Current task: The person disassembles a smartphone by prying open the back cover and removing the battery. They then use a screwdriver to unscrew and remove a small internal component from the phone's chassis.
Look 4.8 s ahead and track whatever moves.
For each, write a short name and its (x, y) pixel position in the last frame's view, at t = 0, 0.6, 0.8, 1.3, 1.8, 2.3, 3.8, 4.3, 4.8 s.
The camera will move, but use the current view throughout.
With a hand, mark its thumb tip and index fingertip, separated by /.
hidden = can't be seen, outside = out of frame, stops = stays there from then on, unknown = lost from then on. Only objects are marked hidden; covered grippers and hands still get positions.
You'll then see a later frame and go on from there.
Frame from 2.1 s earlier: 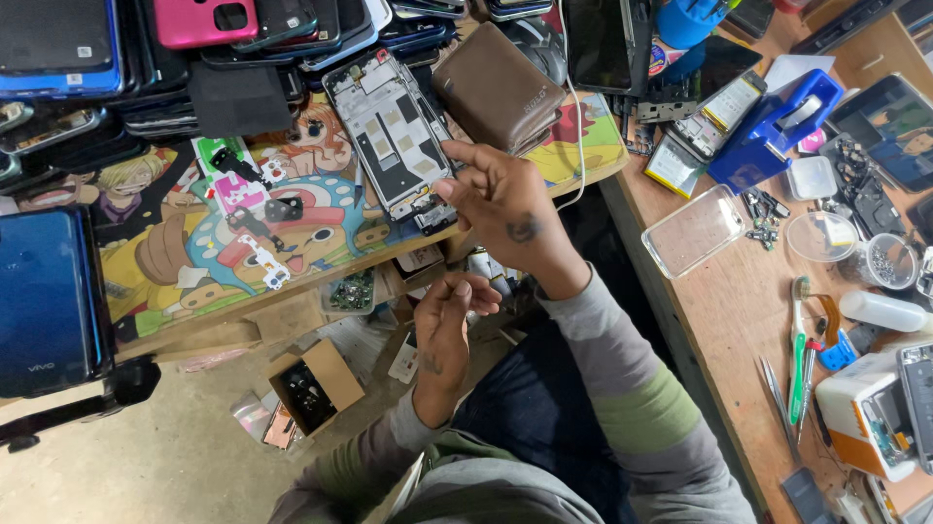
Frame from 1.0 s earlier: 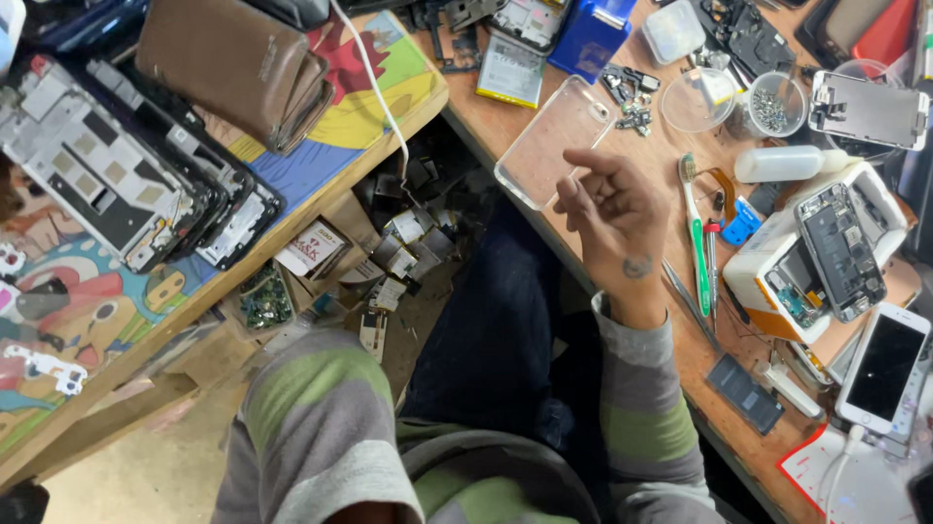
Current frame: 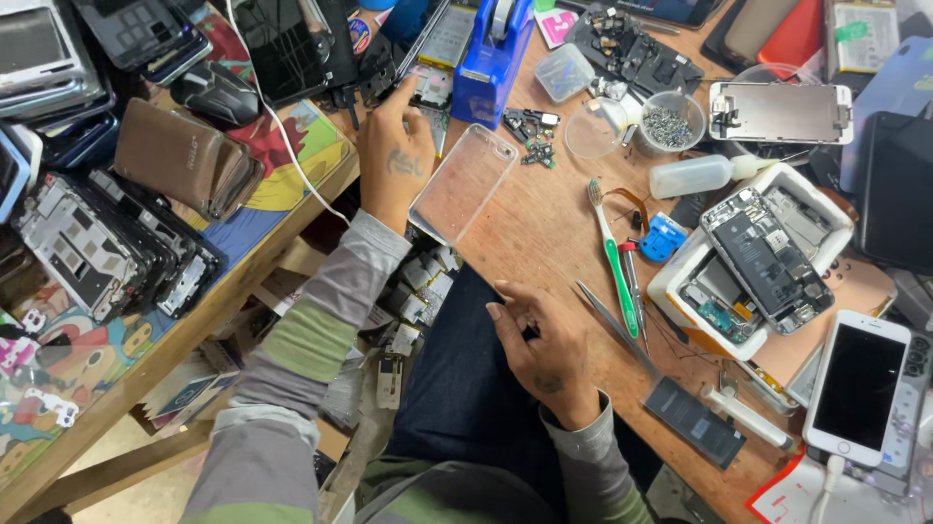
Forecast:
black and silver phone chassis: hidden hidden hidden hidden (420, 34) (438, 90) (541, 301) (536, 298) (544, 290)
metal tweezers: (617, 329) (617, 329) (617, 329) (617, 329) (617, 329) (617, 329) (617, 329) (617, 329) (635, 358)
left hand: (411, 119)/(412, 86) (403, 70)/(390, 28) (443, 133)/(440, 106) (445, 115)/(439, 102) (390, 18)/(390, 19) (354, 54)/(365, 68) (511, 340)/(504, 309) (524, 332)/(487, 273) (538, 327)/(506, 264)
right hand: (493, 307)/(503, 281) (484, 317)/(495, 292) (485, 314)/(497, 292) (486, 313)/(497, 288) (490, 312)/(502, 291) (518, 312)/(529, 292) (527, 363)/(537, 369) (626, 394)/(647, 384) (636, 397)/(653, 390)

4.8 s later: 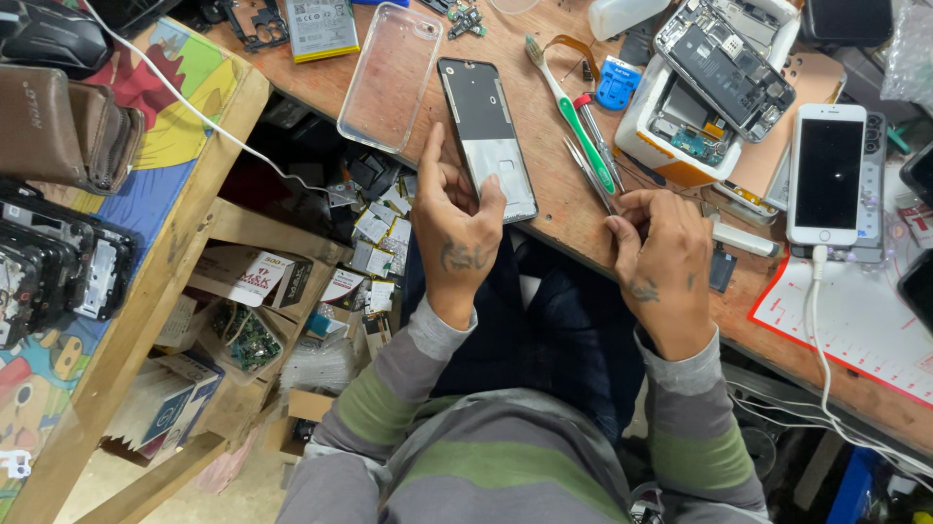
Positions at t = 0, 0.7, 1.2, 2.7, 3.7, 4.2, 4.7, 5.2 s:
metal tweezers: (598, 186) (590, 198) (614, 206) (579, 250) (572, 237) (572, 229) (559, 203) (557, 181)
left hand: (494, 182)/(438, 125) (491, 168)/(449, 116) (494, 169)/(450, 115) (498, 174)/(439, 97) (496, 173)/(443, 96) (496, 172)/(442, 94) (495, 173)/(444, 98) (495, 178)/(445, 104)
right hand: (610, 220)/(624, 206) (602, 225)/(609, 211) (619, 208)/(617, 186) (561, 219)/(573, 224) (550, 205)/(564, 206) (549, 199)/(562, 202) (539, 178)/(553, 181) (536, 159)/(551, 156)

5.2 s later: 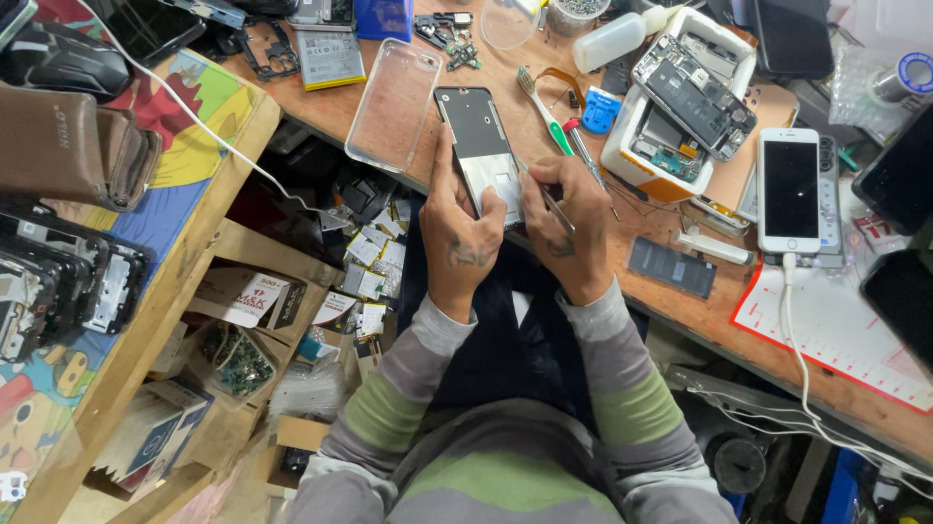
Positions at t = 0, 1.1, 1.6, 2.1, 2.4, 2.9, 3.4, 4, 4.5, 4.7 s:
black and silver phone chassis: (480, 154) (486, 163) (484, 171) (482, 170) (482, 170) (483, 170) (484, 172) (483, 171) (494, 170) (494, 170)
metal tweezers: (547, 198) (557, 205) (558, 211) (559, 227) (557, 225) (555, 207) (549, 189) (555, 205) (581, 227) (589, 230)
left hand: (489, 194)/(441, 126) (491, 200)/(442, 134) (490, 207)/(437, 148) (489, 206)/(437, 147) (490, 209)/(438, 149) (491, 209)/(439, 148) (492, 209)/(440, 147) (489, 207)/(441, 150) (490, 201)/(473, 160) (516, 179)/(526, 154)
right hand: (527, 177)/(541, 174) (533, 181)/(546, 179) (533, 185)/(546, 184) (533, 197)/(547, 200) (534, 196)/(547, 197) (532, 183)/(545, 182) (526, 170)/(539, 166) (531, 182)/(544, 180) (560, 206)/(569, 202) (569, 210)/(575, 206)

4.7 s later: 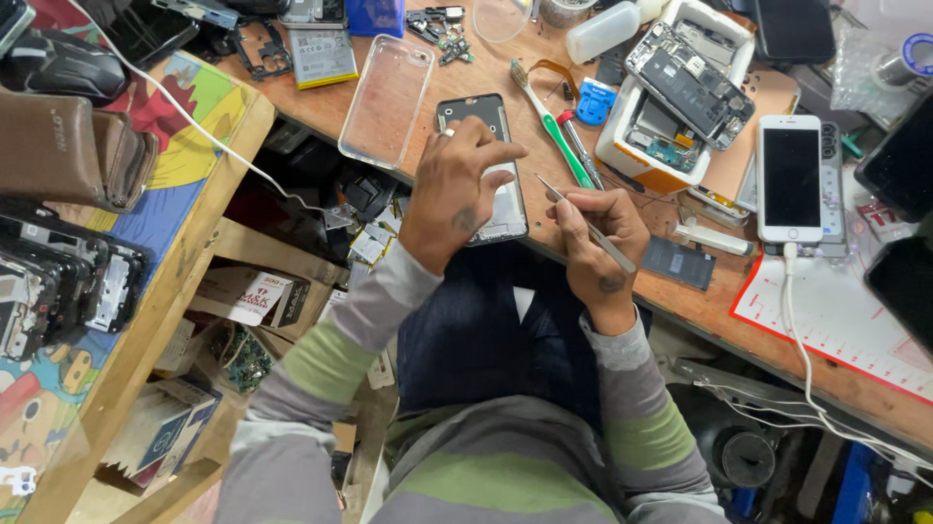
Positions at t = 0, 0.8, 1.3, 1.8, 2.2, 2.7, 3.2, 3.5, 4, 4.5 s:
metal tweezers: (586, 224) (599, 217) (595, 236) (600, 216) (559, 231) (573, 239) (567, 252) (570, 252) (562, 228) (549, 186)
left hand: (511, 174)/(521, 149) (538, 163)/(538, 158) (524, 225)/(510, 225) (443, 242)/(426, 247) (487, 200)/(435, 157) (498, 185)/(465, 137) (499, 185)/(465, 137) (498, 186)/(466, 138) (499, 187)/(472, 144) (499, 193)/(475, 154)
right hand: (565, 204)/(572, 200) (581, 198)/(580, 198) (585, 228)/(586, 229) (583, 201)/(583, 200) (535, 213)/(538, 195) (554, 219)/(558, 213) (551, 232)/(556, 227) (550, 231)/(555, 226) (544, 204)/(551, 205) (533, 171)/(542, 169)

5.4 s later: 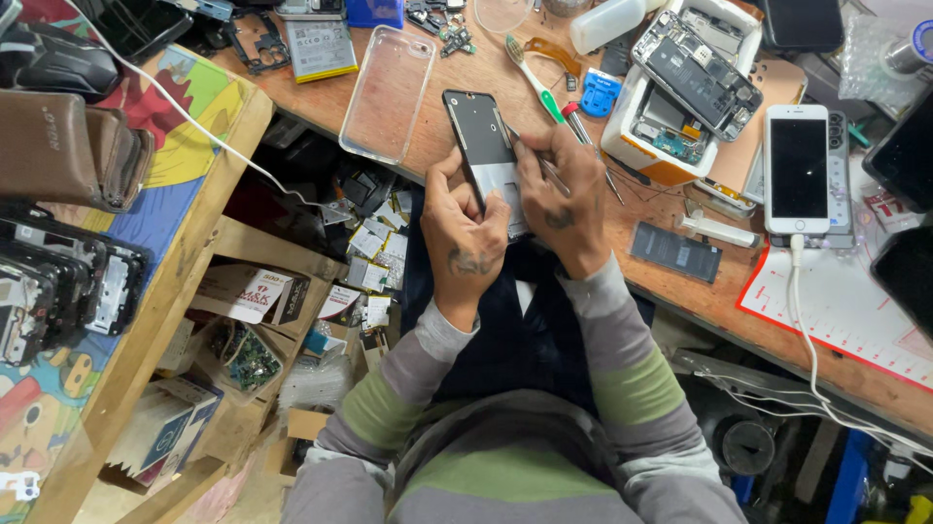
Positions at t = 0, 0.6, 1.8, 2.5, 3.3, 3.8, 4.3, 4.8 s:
black and silver phone chassis: (487, 163) (492, 169) (483, 167) (485, 171) (488, 177) (494, 176) (501, 188) (504, 182)
metal tweezers: (538, 162) (539, 147) (524, 145) (533, 159) (546, 144) (564, 171) (593, 178) (558, 167)
left hand: (498, 192)/(469, 153) (500, 198)/(473, 161) (496, 196)/(467, 162) (498, 200)/(469, 166) (494, 205)/(460, 169) (475, 174)/(462, 152) (482, 140)/(459, 147) (516, 116)/(508, 96)
right hand: (520, 146)/(530, 145) (522, 129)/(529, 126) (508, 129)/(513, 124) (517, 142)/(528, 142) (526, 131)/(532, 127) (549, 154)/(549, 152) (572, 155)/(568, 151) (540, 152)/(544, 139)

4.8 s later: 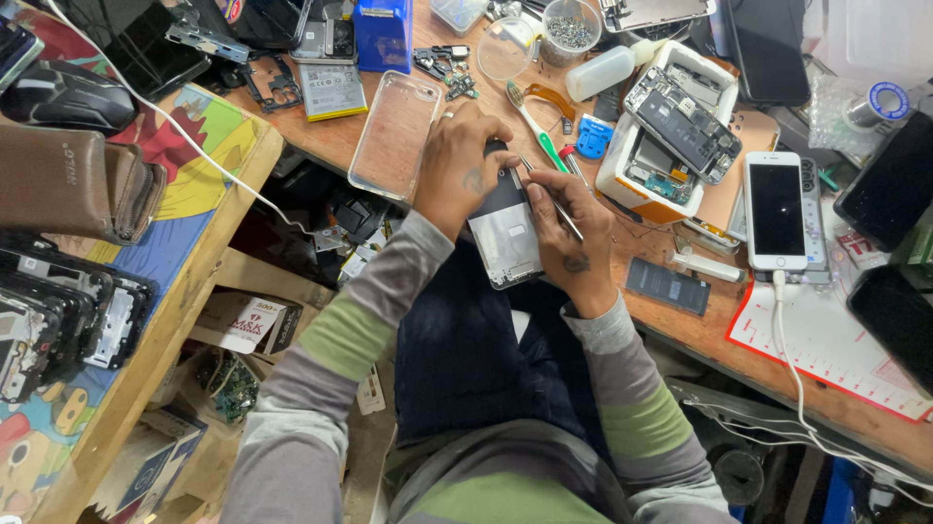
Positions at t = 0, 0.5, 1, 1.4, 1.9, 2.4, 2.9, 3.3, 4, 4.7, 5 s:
black and silver phone chassis: (500, 214) (498, 212) (498, 213) (499, 213) (500, 214) (505, 209) (506, 205) (505, 200) (498, 204) (468, 210) (469, 207)
metal tweezers: (551, 201) (543, 198) (534, 203) (534, 202) (538, 200) (546, 188) (551, 183) (578, 184) (556, 203) (550, 214) (576, 224)
left hand: (511, 153)/(503, 135) (491, 134)/(492, 126) (491, 152)/(493, 142) (493, 150)/(493, 142) (490, 151)/(488, 145) (488, 146)/(488, 139) (491, 135)/(496, 115) (478, 115)/(472, 133) (502, 262)/(496, 252) (430, 192)/(423, 190) (432, 182)/(425, 181)
right hand: (533, 187)/(537, 175) (526, 188)/(533, 170) (521, 192)/(524, 178) (521, 192)/(524, 180) (522, 185)/(527, 179) (527, 171)/(531, 163) (534, 164)/(532, 158) (571, 166)/(555, 161) (519, 214)/(529, 183) (517, 239)/(528, 197) (535, 240)/(549, 213)

